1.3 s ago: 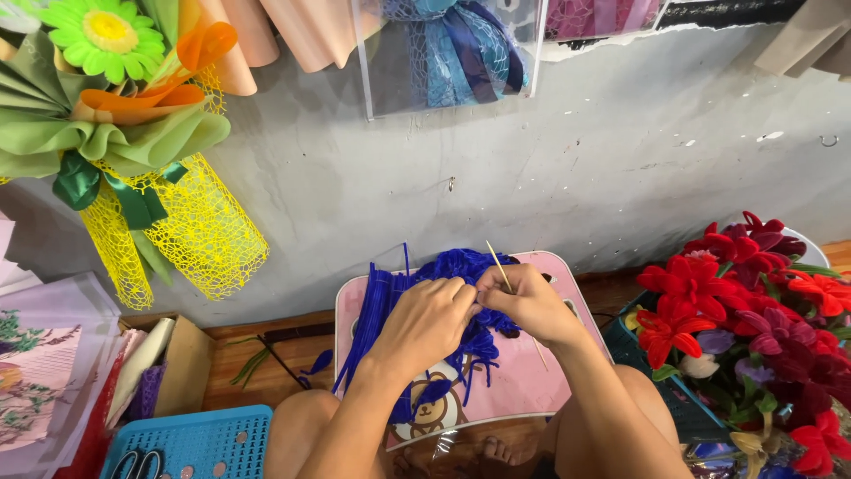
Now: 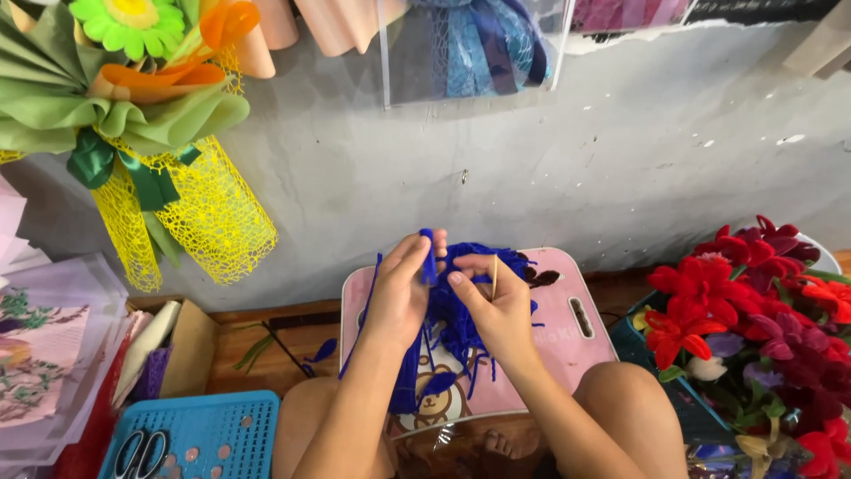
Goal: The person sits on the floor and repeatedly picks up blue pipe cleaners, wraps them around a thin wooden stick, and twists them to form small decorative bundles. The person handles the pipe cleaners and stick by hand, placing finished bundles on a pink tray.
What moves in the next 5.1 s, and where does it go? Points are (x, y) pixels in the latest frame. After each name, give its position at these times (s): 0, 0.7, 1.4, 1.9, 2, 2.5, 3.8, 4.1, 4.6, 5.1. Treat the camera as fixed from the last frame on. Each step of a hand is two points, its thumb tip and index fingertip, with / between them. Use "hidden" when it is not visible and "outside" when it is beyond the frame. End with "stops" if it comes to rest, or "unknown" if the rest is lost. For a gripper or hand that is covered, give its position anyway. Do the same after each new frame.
thin wooden stick: (493, 298) (491, 298) (482, 278) (416, 316) (422, 310) (430, 278) (500, 268) (533, 282) (578, 252) (581, 251)
folded blue pipe cleaner bundle: (428, 257) (441, 260) (436, 261) (399, 250) (397, 244) (397, 243) hidden hidden hidden hidden
long blue pipe cleaner: hidden hidden hidden hidden hidden (386, 225) (453, 266) (426, 257) (463, 264) (491, 267)
left hand: (430, 241)/(441, 234) (444, 250)/(446, 237) (424, 263)/(428, 259) (391, 240)/(382, 231) (388, 235)/(376, 227) (402, 237)/(389, 233) (442, 261)/(457, 259) (419, 245)/(431, 262) (460, 271)/(462, 285) (475, 283)/(461, 311)
right hand: (451, 279)/(457, 264) (455, 268)/(450, 275) (464, 262)/(457, 287) (413, 320)/(425, 315) (421, 316)/(426, 314) (411, 264)/(404, 268) (465, 267)/(458, 276) (498, 263)/(479, 246) (537, 229)/(537, 218) (539, 225)/(543, 208)

